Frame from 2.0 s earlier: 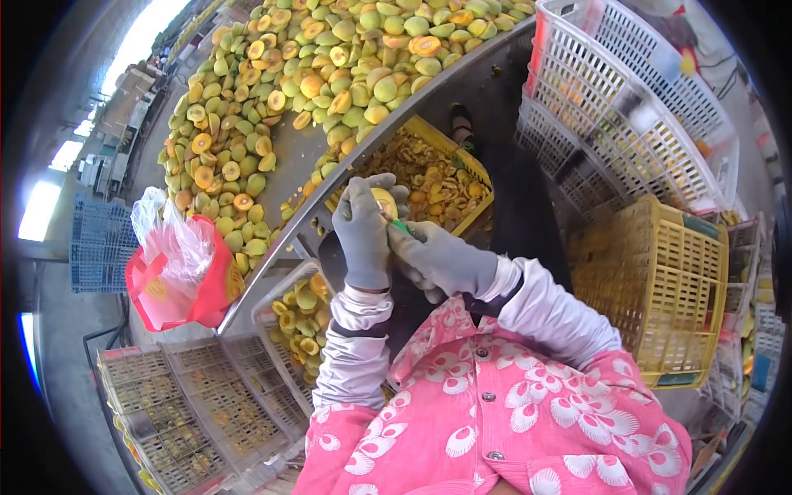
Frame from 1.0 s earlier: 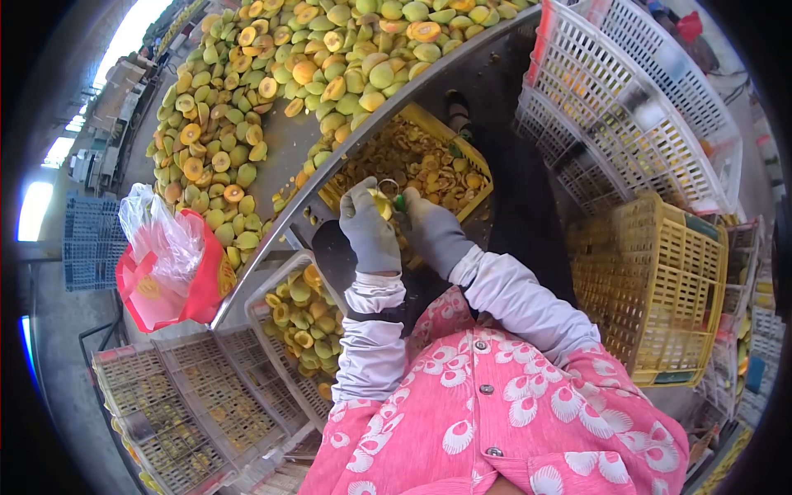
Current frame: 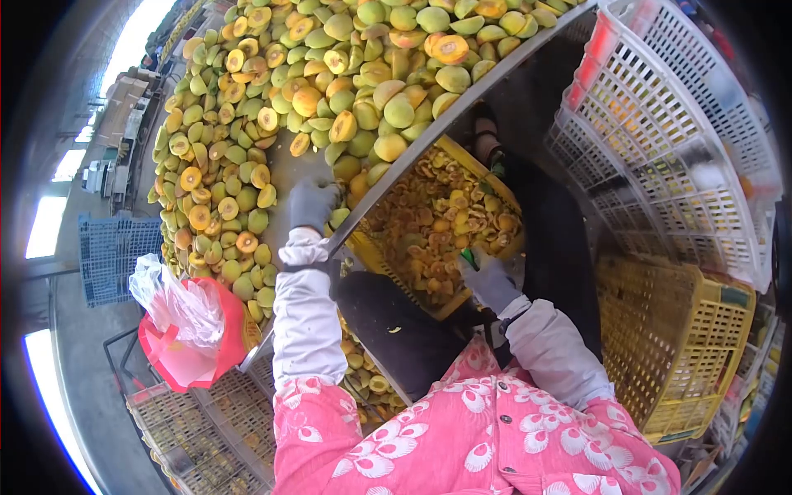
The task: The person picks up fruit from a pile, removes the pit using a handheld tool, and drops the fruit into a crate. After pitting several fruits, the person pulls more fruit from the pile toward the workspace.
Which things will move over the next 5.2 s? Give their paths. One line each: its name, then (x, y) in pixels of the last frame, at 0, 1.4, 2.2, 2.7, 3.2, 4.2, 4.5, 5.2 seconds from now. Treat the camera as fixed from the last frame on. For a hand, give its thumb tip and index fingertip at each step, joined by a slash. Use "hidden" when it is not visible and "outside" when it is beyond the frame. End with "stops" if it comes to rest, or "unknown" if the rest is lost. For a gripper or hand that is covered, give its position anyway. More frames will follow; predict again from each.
green-handled pitting tool: (468, 256) (445, 294) (423, 332) (426, 329) (431, 329) (433, 327) (431, 272) (444, 257)
yellow-green peach half: hidden (390, 311) (398, 334) (413, 343) (434, 322) (428, 294) (400, 281) hidden
left hand: (341, 191)/(329, 193) (378, 309)/(394, 278) (360, 339)/(374, 280) (387, 347)/(400, 313) (412, 310)/(428, 287) (399, 269)/(440, 272) (391, 269)/(395, 261) (310, 258)/(299, 251)
right hand: (458, 259)/(466, 261) (428, 313)/(429, 311) (408, 348)/(421, 333) (414, 346)/(412, 347) (431, 328)/(440, 365) (440, 319)/(456, 359) (425, 288)/(437, 282) (433, 264)/(442, 260)

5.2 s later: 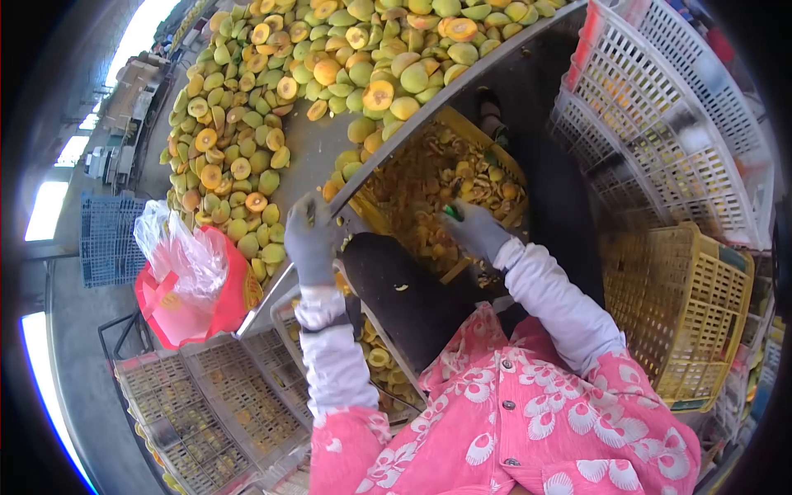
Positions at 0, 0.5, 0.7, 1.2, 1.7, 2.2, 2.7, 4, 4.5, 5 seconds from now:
green-handled pitting tool: (452, 212) (469, 211) (476, 211) (426, 218) (423, 249) (421, 262) (438, 279) (484, 173) (434, 240) (429, 288)
orange peach half: hidden hidden (340, 134) (398, 201) (406, 238) (419, 247) (441, 243) hidden hidden hidden
large orange peach half: (377, 95) (377, 95) (377, 95) (377, 95) (377, 95) (377, 95) (377, 95) (373, 106) (391, 213) (410, 255)
left hand: (323, 201)/(312, 197) (366, 132)/(355, 116) (340, 121)/(338, 119) (354, 186)/(402, 169) (360, 229)/(403, 204) (383, 229)/(419, 221) (408, 217)/(452, 222) (380, 96)/(369, 95) (355, 220)/(389, 184) (362, 267)/(406, 228)
right hand: (442, 216)/(449, 217) (463, 216)/(467, 219) (470, 218)/(470, 222) (417, 229)/(427, 229) (411, 261)/(415, 258) (420, 264)/(411, 292) (452, 259)/(460, 310) (469, 170)/(470, 180) (415, 250)/(428, 243) (420, 314)/(432, 317)

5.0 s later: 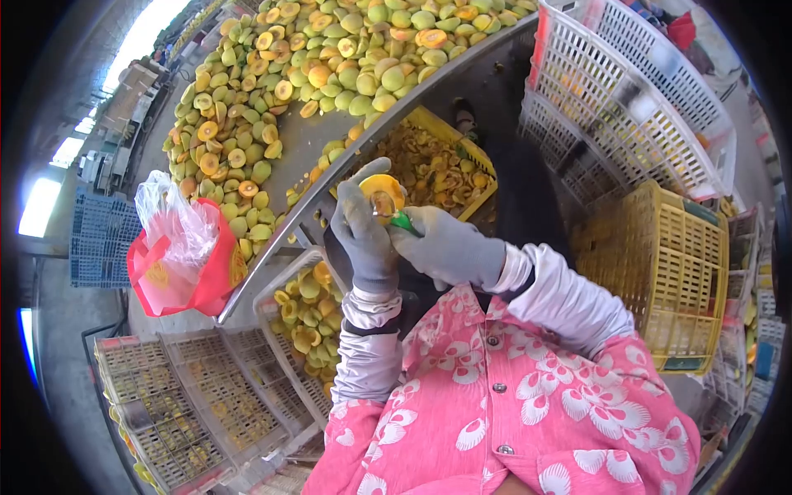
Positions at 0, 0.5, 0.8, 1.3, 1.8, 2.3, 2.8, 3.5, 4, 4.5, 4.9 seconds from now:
green-handled pitting tool: (397, 219) (400, 211) (424, 198) (407, 208) (452, 197) (446, 191) (402, 169) (407, 205) (402, 218) (418, 189) (429, 187)
large orange peach half: (381, 196) (396, 194) (378, 195) (304, 289) hidden hidden hidden hidden hidden hidden hidden
yellow peach half: hidden hidden hidden hidden hidden (328, 145) (368, 140) (397, 184) (404, 191) (387, 188) (392, 196)
left hand: (340, 185)/(378, 167) (368, 174)/(417, 177) (350, 179)/(381, 176) (310, 283)/(304, 276) (339, 136)/(326, 138) (340, 138)/(322, 140) (361, 129)/(377, 118) (369, 158)/(394, 148) (396, 167)/(420, 174) (361, 170)/(386, 164) (370, 180)/(374, 174)
right hand: (389, 240)/(401, 251) (402, 216)/(413, 237) (413, 206)/(422, 213) (398, 214)/(410, 218) (437, 198)/(442, 202) (435, 192)/(440, 199) (393, 175)/(401, 182) (394, 203)/(401, 234) (412, 203)/(425, 239) (410, 194)/(420, 201) (431, 196)/(437, 190)

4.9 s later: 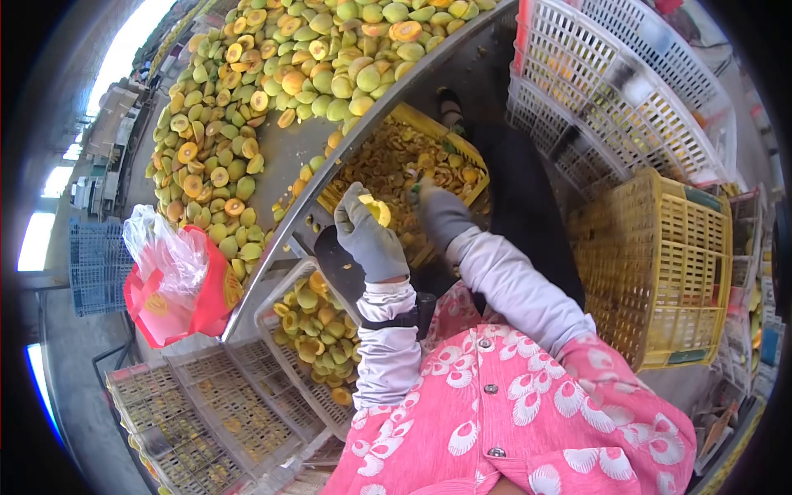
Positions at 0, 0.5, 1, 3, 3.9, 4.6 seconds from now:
green-handled pitting tool: (416, 191) (369, 242) (436, 209) (432, 195) (445, 183) (389, 200)
orange peach half: hidden hidden hidden hidden (291, 122) (358, 189)
left hand: (350, 196)/(354, 188) (327, 208)/(365, 189) (349, 195)/(350, 189) (286, 324)/(302, 327) (293, 123)/(286, 111) (334, 178)/(356, 166)
right hand: (418, 200)/(424, 193) (378, 239)/(396, 273) (420, 218)/(432, 233) (418, 202)/(437, 204) (433, 186)/(439, 192) (379, 212)/(392, 211)

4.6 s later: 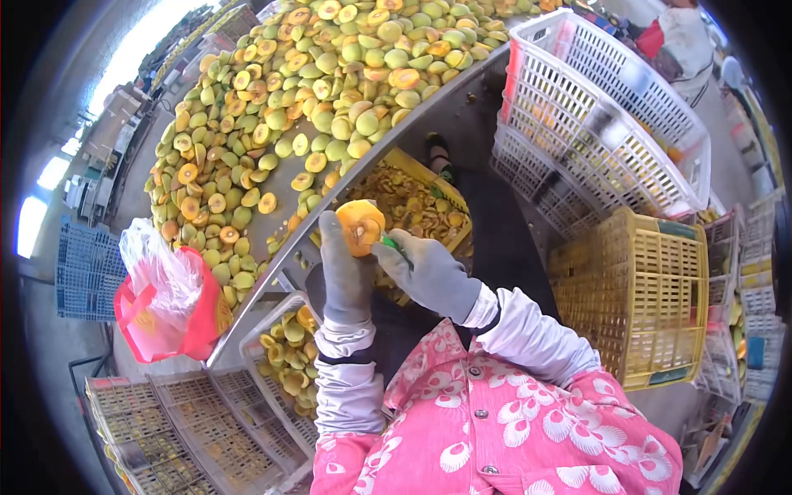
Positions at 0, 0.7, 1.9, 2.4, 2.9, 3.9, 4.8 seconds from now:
green-handled pitting tool: (386, 240) (363, 259) (384, 274) (385, 247) (401, 267) (364, 250) (380, 271)
orange peach half: (359, 228) (360, 242) (365, 243) (361, 261) hidden hidden hidden
yellow peach half: (267, 203) (267, 203) (267, 203) (267, 203) (267, 203) (345, 236) (367, 252)
left hand: (338, 217)/(358, 207) (331, 226)/(355, 220) (340, 229)/(385, 218) (337, 246)/(357, 247) (270, 294)/(277, 292) (310, 222)/(346, 204) (339, 230)/(382, 229)
right hand: (377, 250)/(388, 251) (369, 255)/(374, 298) (391, 257)/(403, 295) (387, 255)/(400, 251) (395, 271)/(405, 266) (356, 261)/(363, 262) (389, 261)/(396, 301)

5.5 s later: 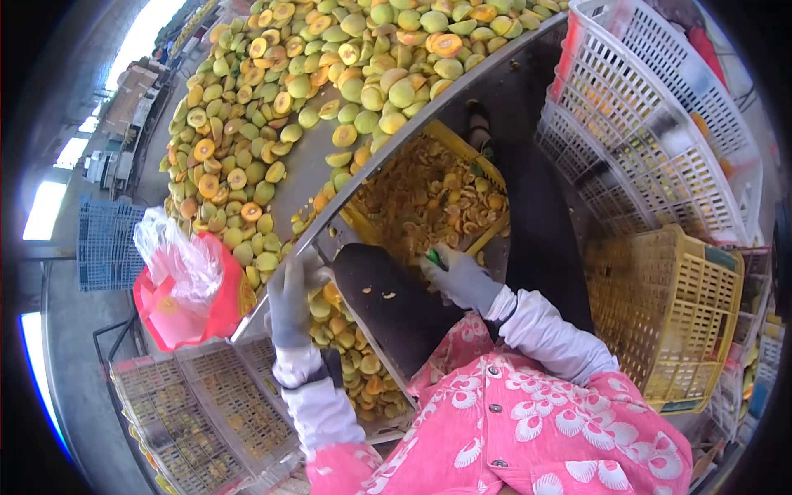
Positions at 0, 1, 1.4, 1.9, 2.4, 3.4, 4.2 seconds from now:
green-handled pitting tool: (433, 256) (397, 267) (399, 294) (412, 300) (423, 250) (467, 227) (403, 267)
yellow-green peach half: (339, 158) (372, 263) (391, 279) (410, 282) (400, 263) hidden hidden
yellow-green peach half: (344, 135) (344, 135) (344, 135) (344, 135) (344, 135) hidden (382, 266)
left hand: (295, 257)/(313, 257) (326, 239)/(383, 223) (364, 248)/(406, 263) (385, 248)/(429, 260) (381, 240)/(395, 232) (360, 137)/(343, 134) (341, 250)/(389, 225)
right hand: (421, 264)/(432, 268) (384, 280)/(397, 270) (397, 294)/(414, 340) (418, 289)/(436, 330) (421, 261)/(431, 252) (458, 230)/(464, 236) (395, 281)/(398, 270)

